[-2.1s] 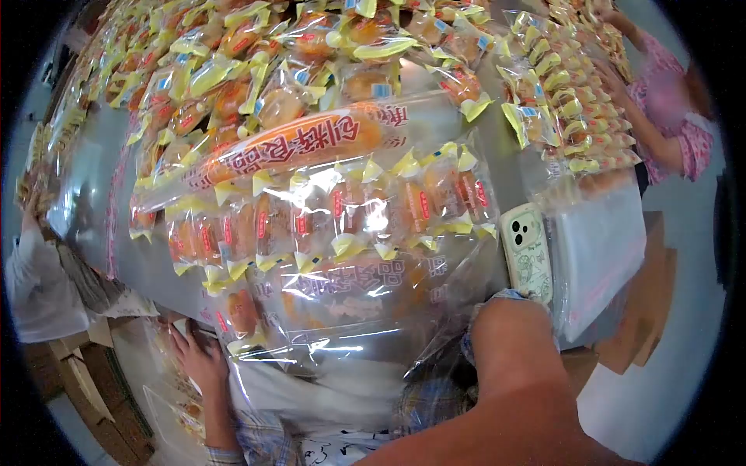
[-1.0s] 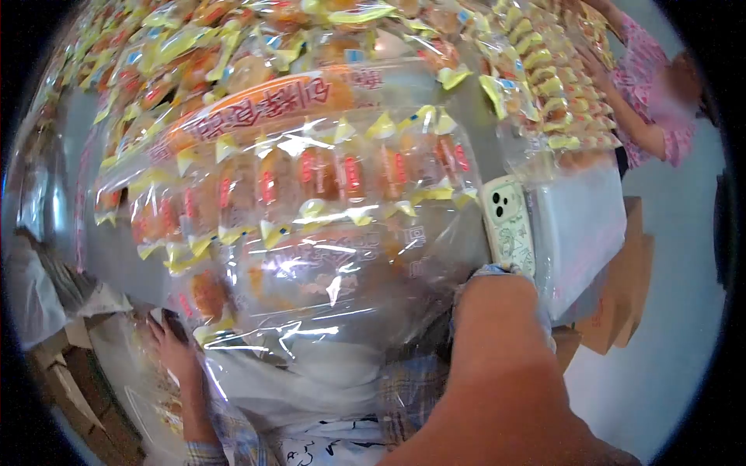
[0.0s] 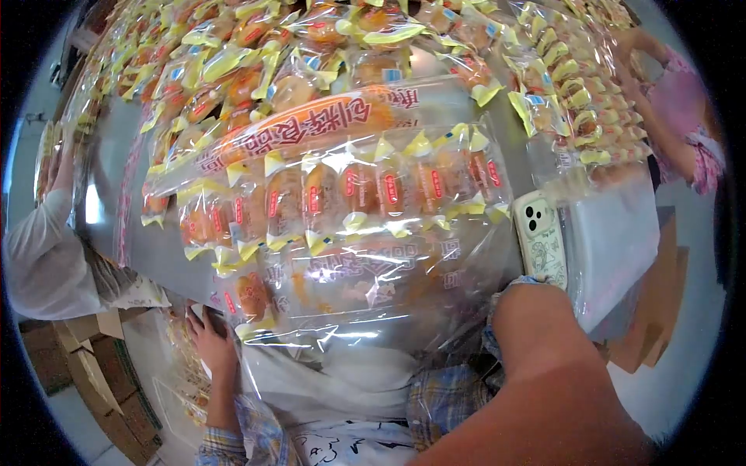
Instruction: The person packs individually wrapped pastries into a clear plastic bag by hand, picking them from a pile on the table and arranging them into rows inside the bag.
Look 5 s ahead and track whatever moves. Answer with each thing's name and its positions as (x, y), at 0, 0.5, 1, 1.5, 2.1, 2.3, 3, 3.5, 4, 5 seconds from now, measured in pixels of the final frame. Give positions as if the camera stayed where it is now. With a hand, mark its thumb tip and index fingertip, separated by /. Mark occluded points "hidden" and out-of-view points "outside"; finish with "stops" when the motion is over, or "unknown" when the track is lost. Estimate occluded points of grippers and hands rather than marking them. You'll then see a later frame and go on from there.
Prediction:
left hand: (223, 328)/(202, 308) (226, 330)/(205, 309) (228, 327)/(204, 305) (175, 311)/(161, 298) (170, 181)/(153, 165) (155, 181)/(148, 161) (195, 76)/(177, 41) (264, 31)/(200, 25) (271, 22)/(216, 14) (256, 49)/(246, 43)

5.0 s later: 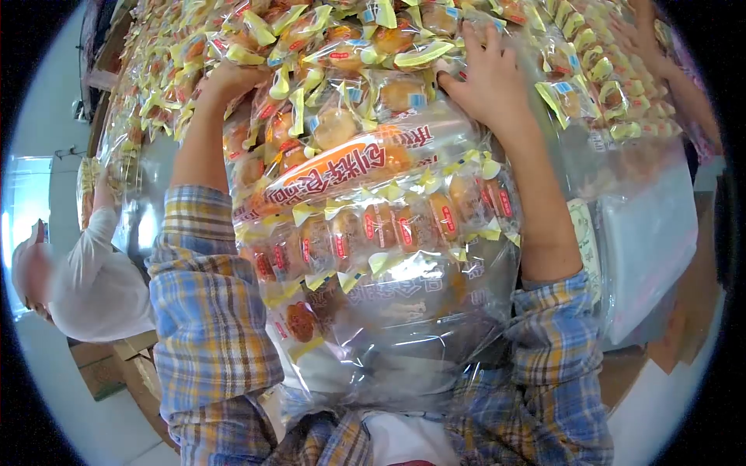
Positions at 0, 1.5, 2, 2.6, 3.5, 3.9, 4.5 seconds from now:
left hand: (271, 76)/(261, 70) (272, 69)/(244, 55) (270, 71)/(248, 58) (259, 73)/(233, 65) (254, 75)/(232, 67) stops

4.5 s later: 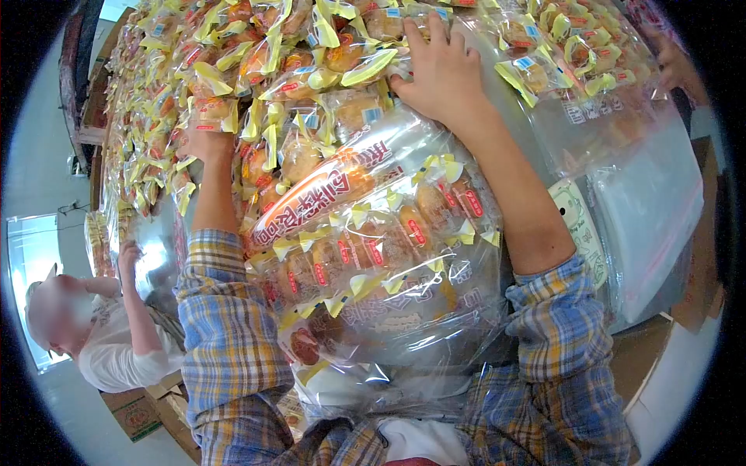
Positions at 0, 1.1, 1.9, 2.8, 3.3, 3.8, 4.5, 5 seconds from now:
bunch of yellow-edged wrapped pastries: (210, 110) (136, 120) (209, 311) (212, 305) (204, 310) (205, 290) (215, 286) (215, 285)
left hand: (226, 117)/(203, 111) (128, 135)/(103, 105) (213, 316)/(180, 301) (226, 312)/(203, 308) (207, 319)/(195, 311) (219, 296)/(199, 280) (237, 303)/(205, 276) (234, 308)/(203, 270)

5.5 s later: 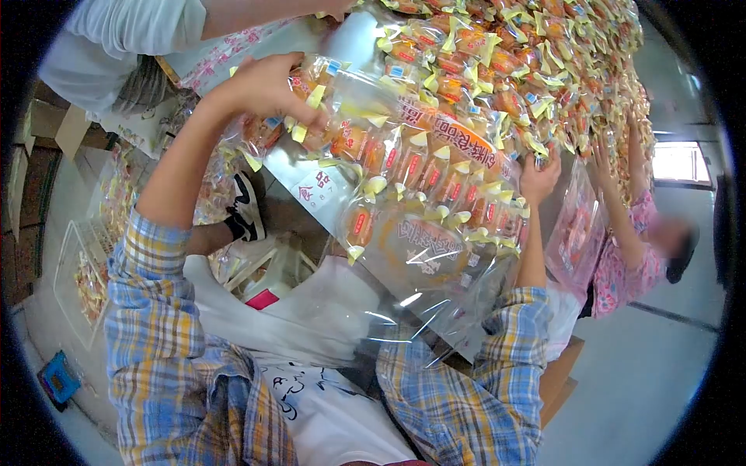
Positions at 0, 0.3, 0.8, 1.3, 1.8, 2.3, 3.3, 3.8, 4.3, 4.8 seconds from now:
bunch of yellow-edged wrapped pastries: (309, 85) (304, 85) (301, 96) (276, 75) (244, 13) (164, 185) (218, 180) (193, 244) (171, 291) (244, 323)
handful of wrapped pastries: hidden hidden (540, 145) (540, 145) (540, 145) (540, 145) (538, 143) (552, 180) (488, 342) (303, 379)
wrapped pastry with blue barcode: (260, 135) (253, 153) (262, 156) (262, 156) (262, 156) (262, 156) (262, 156) (222, 248) (187, 345) (261, 403)
left hand: (313, 126)/(301, 64) (310, 118)/(287, 67) (310, 121)/(296, 73) (273, 84)/(253, 46) (213, 19)/(209, 3) (130, 207)/(166, 165) (199, 179)/(223, 171) (179, 253)/(188, 223) (164, 301)/(184, 253) (223, 338)/(264, 289)
right hand: (531, 152)/(553, 146) (531, 152)/(554, 145) (531, 153)/(554, 146) (531, 153)/(555, 147) (530, 152)/(555, 146) (531, 152)/(554, 146) (530, 151)/(554, 146) (539, 193)/(556, 183) (502, 367)/(514, 330) (289, 404)/(303, 392)

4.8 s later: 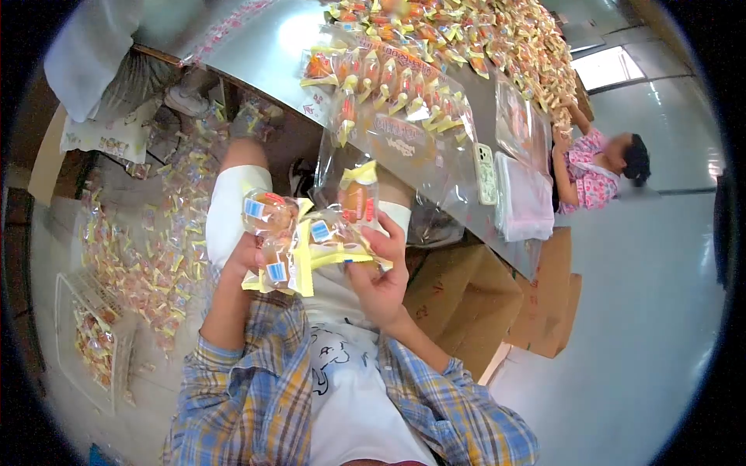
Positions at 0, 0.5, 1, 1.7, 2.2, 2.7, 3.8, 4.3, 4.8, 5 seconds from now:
bunch of yellow-edged wrapped pastries: (275, 239) (271, 277) (289, 259) (182, 252) hidden hidden hidden hidden (184, 246) (175, 262)
handful of wrapped pastries: (359, 210) (310, 230) (284, 225) (264, 261) (259, 266) (286, 282) hidden (281, 269) (281, 302) (286, 284)
wrapped pastry with blue barcode: (332, 235) (299, 268) (290, 254) (276, 269) (275, 276) hidden hidden hidden (297, 308) (297, 295)
wrapped round pastry: (270, 212) (191, 166) (191, 166) (191, 166) (191, 166) (191, 166) (207, 162) (205, 202) (153, 213) (116, 218)
left hand: (261, 251)/(284, 208) (267, 287)/(283, 224) (297, 279)/(277, 229) (185, 237)/(182, 217) (202, 209)/(195, 199) (205, 183)/(199, 164) (223, 176)/(218, 177) (226, 220)/(211, 210) (187, 241)/(156, 227) (174, 258)/(128, 245)
right hand: (351, 265)/(362, 230) (323, 269)/(318, 244) (293, 293)/(293, 229) (287, 301)/(262, 269) (270, 291)/(254, 267) (300, 290)/(283, 274) (288, 246)/(278, 243) (295, 278)/(283, 270) (296, 323)/(275, 297) (290, 302)/(275, 271)

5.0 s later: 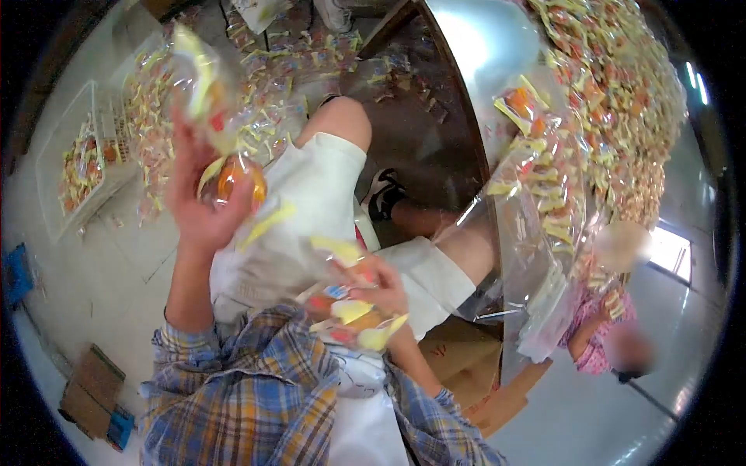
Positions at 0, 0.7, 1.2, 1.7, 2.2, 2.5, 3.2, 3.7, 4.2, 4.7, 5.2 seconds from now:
clear printed plastic bag: (525, 216) (525, 216) (525, 216) (525, 216) (529, 205) (534, 209) (534, 205) (524, 198) stops
bunch of yellow-edged wrapped pastries: (240, 189) (379, 333) (398, 315) (421, 302) (453, 302) (499, 318) (483, 340) (497, 285) (516, 258) (529, 260) (520, 259)
handful of wrapped pastries: (353, 297) (534, 327) (475, 338) (490, 305) (503, 308) (498, 307) (541, 271) (535, 256) (551, 245) stops
wrapped pastry with blue barcode: (367, 324) (521, 370) (450, 380) (497, 332) (492, 329) hidden hidden hidden hidden hidden hidden
wrapped round pastry: (203, 84) (463, 344) (448, 319) (438, 281) (484, 265) (537, 277) (524, 300) (504, 259) (517, 220) (528, 213) (537, 201)
left hand: (241, 181)/(188, 123) (389, 343)/(458, 335) (400, 334)/(425, 301) (428, 308)/(455, 263) (475, 304)/(492, 254) (522, 314)/(544, 263) (508, 339)/(540, 283) (510, 267)/(513, 280) (528, 239)/(520, 217) (535, 249)/(534, 244) (525, 226)/(541, 211)
right hand: (343, 315)/(347, 272) (500, 355)/(505, 311) (463, 338)/(494, 302) (476, 347)/(491, 307) (471, 324)/(500, 306) (471, 324)/(496, 312) (518, 274)/(549, 260) (512, 274)/(552, 249) (510, 262)/(563, 251) (503, 254)/(537, 248) (508, 252)/(535, 256)

